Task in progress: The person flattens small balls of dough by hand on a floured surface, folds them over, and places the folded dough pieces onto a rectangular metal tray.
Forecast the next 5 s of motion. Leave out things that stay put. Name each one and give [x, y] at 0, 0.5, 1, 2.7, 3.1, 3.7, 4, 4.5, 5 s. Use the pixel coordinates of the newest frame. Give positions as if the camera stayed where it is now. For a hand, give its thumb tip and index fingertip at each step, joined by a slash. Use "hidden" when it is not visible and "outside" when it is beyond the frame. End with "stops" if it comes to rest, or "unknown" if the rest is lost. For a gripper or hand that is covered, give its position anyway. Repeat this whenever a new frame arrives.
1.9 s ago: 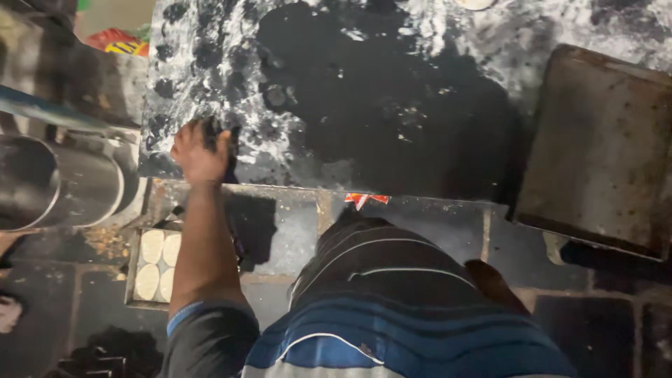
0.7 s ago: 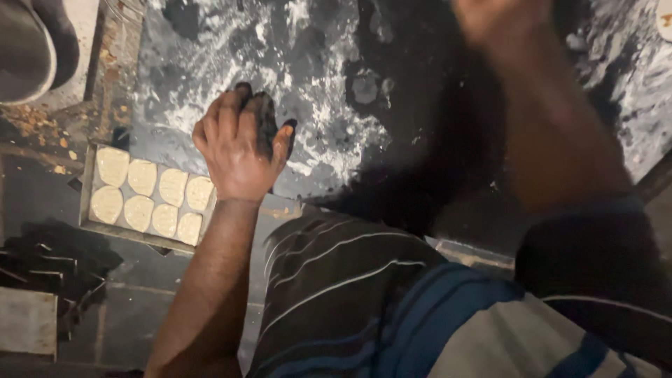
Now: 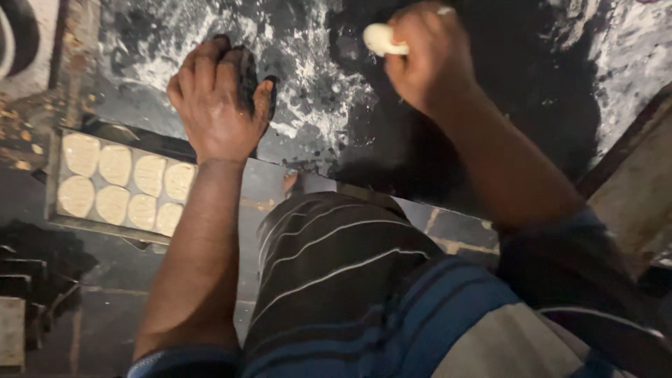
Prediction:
pale dough piece: [382, 40] [371, 103] [396, 125] hidden [461, 90] [457, 101] [461, 102] [445, 97] [459, 93]
left hand: [266, 84]/[239, 57] [264, 81]/[235, 52] [263, 81]/[236, 45] [274, 75]/[250, 43] [280, 73]/[250, 42] [281, 73]/[254, 43] [285, 72]/[260, 41] stops
right hand: [381, 61]/[388, 31] [377, 131]/[370, 80] [402, 154]/[395, 132] unknown

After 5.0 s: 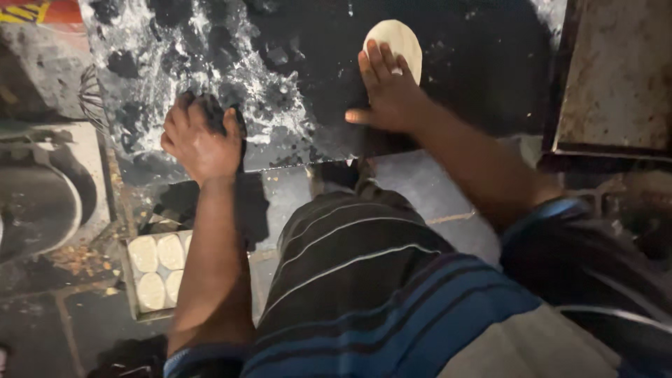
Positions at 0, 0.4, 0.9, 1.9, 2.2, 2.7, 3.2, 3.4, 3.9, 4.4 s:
pale dough piece: [393, 58] [380, 62] [397, 65] [420, 59] [420, 51] [423, 59] [500, 72] [566, 67] [633, 13] outside
left hand: [229, 109]/[199, 96] [226, 110]/[198, 97] [392, 143]/[388, 90] [405, 79]/[406, 47] [414, 118]/[409, 63] [402, 52]/[400, 42] [470, 53]/[480, 27] [547, 48]/[564, 18] outside [409, 17]/outside
right hand: [351, 107]/[366, 41] [367, 75]/[378, 27] [402, 153]/[404, 93] [437, 80]/[452, 46] [406, 116]/[423, 59] [446, 57]/[449, 48] [527, 82]/[521, 73] [598, 83]/[594, 72] [657, 11]/[657, 11] outside

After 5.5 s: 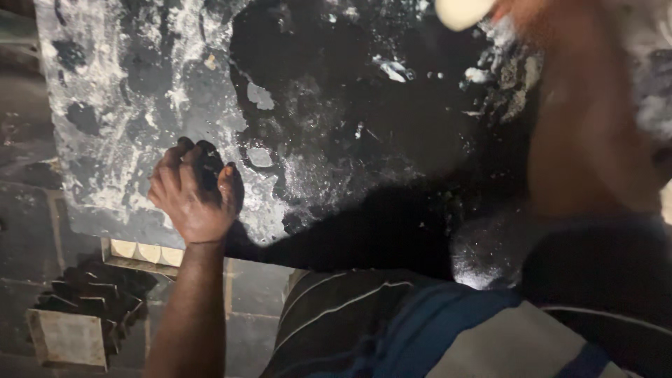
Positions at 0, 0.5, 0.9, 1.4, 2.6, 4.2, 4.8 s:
pale dough piece: [463, 11] [428, 86] [419, 90] [276, 52] [295, 28] [363, 150] [367, 137]
left hand: [229, 165]/[200, 146] [228, 164]/[204, 148] [230, 164]/[201, 145] [234, 173]/[200, 148] [223, 181]/[198, 154] [242, 165]/[215, 146] [245, 156]/[221, 137]
right hand: [446, 21]/[450, 10] [409, 132]/[427, 69] [426, 94]/[435, 51] [292, 105]/[284, 58] [309, 72]/[291, 8] [328, 98]/[356, 61] [347, 117]/[363, 77]

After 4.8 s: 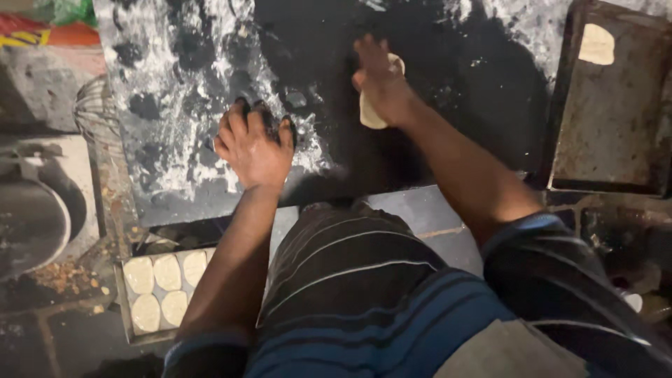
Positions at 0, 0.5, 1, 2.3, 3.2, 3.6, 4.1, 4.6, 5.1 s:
pale dough piece: [379, 92] [385, 87] [403, 107] [409, 96] [408, 105] [398, 98] [391, 96] [398, 91] [498, 82]
left hand: [286, 123]/[261, 110] [290, 118]/[269, 104] [381, 152]/[375, 125] [426, 141]/[410, 94] [408, 151]/[407, 138] [387, 108]/[384, 89] [398, 132]/[389, 92] [383, 80]/[388, 69] [495, 64]/[511, 33]
right hand: [360, 79]/[365, 41] [396, 67]/[400, 58] [426, 153]/[424, 132] [420, 141]/[416, 92] [438, 146]/[439, 136] [427, 91]/[430, 78] [398, 132]/[405, 91] [419, 84]/[423, 74] [553, 86]/[552, 82]

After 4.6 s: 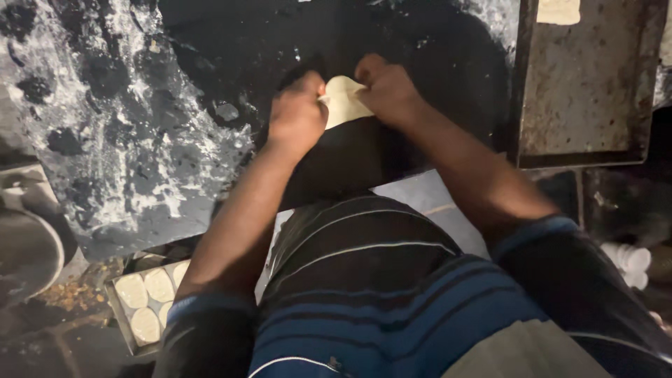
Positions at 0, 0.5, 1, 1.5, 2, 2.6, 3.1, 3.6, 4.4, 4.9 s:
pale dough piece: [345, 102] [459, 75] [635, 10] outside stops
left hand: [318, 99]/[320, 87] [435, 64]/[444, 27] outside [459, 46]/[457, 12] [158, 174]/[125, 169] [127, 214]/[86, 210] [116, 209]/[86, 205] [124, 208]/[95, 203] [157, 205]/[122, 202] [157, 202]/[124, 200]
right hand: [363, 93]/[367, 80] [510, 74]/[509, 69] outside [648, 99]/outside [567, 65]/[559, 58] outside outside outside outside outside

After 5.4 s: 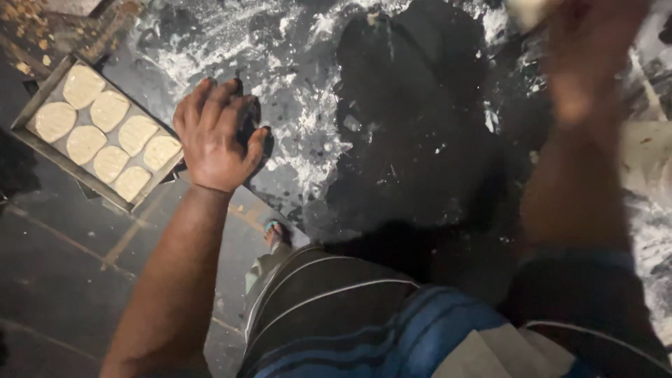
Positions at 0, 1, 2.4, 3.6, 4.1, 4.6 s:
pale dough piece: [528, 12] [371, 81] [429, 160] [438, 159] [458, 149] [460, 164]
left hand: [262, 132]/[248, 101] [246, 132]/[225, 105] [267, 113]/[247, 83] [274, 115]/[257, 83] [285, 110]/[264, 78] [385, 191]/[410, 172]
right hand: [522, 21]/[520, 10] [347, 138]/[361, 94] [407, 101]/[435, 65] [391, 142]/[447, 112] [405, 141]/[456, 108] [389, 220]/[428, 176]

